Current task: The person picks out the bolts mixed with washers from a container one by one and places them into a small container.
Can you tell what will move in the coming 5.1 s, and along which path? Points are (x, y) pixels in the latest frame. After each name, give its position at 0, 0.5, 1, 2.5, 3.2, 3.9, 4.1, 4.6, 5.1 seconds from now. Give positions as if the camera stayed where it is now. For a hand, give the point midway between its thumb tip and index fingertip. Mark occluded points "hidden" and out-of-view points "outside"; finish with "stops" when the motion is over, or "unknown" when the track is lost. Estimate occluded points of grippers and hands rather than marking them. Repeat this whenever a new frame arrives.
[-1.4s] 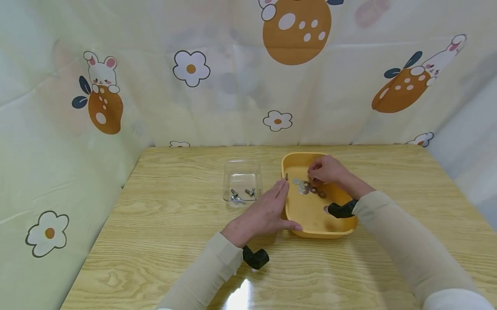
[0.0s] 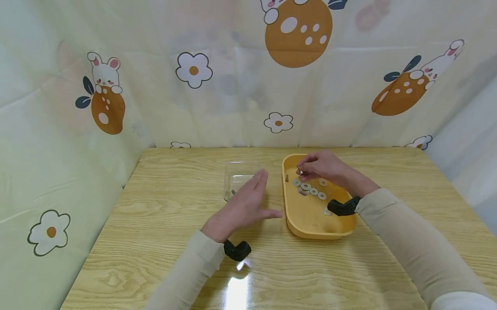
small silver bolt: (300, 172) (286, 169) (267, 173) hidden hidden hidden hidden hidden hidden
left hand: (281, 190) (264, 186) (252, 185) (244, 185) unknown
right hand: (305, 167) (291, 165) (271, 168) (246, 185) (247, 189) (247, 187) (247, 185) (255, 177) (270, 170)

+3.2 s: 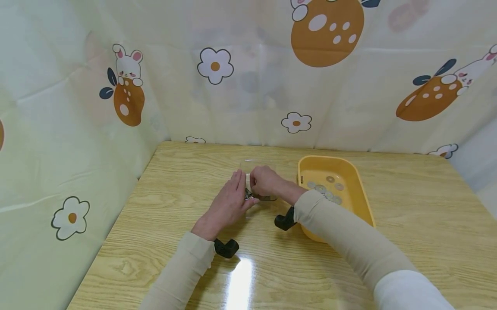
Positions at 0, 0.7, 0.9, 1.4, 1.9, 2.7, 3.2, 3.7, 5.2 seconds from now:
right hand: (261, 188) (262, 187) (262, 184) (271, 176) (286, 170) (310, 169) (312, 173) (311, 174) (307, 177)

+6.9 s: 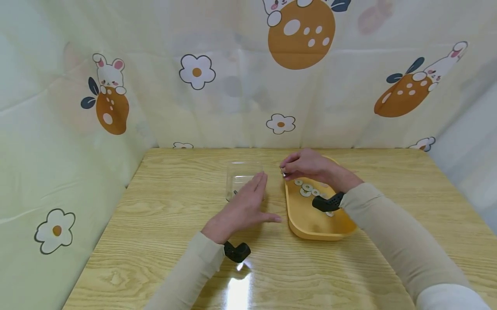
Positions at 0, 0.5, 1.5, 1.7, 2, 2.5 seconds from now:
small silver bolt: (284, 175) (269, 177) (248, 190) hidden hidden hidden
left hand: (280, 194) (260, 190) (243, 183) stops
right hand: (288, 169) (273, 171) (252, 184) (252, 186) (253, 189) unknown

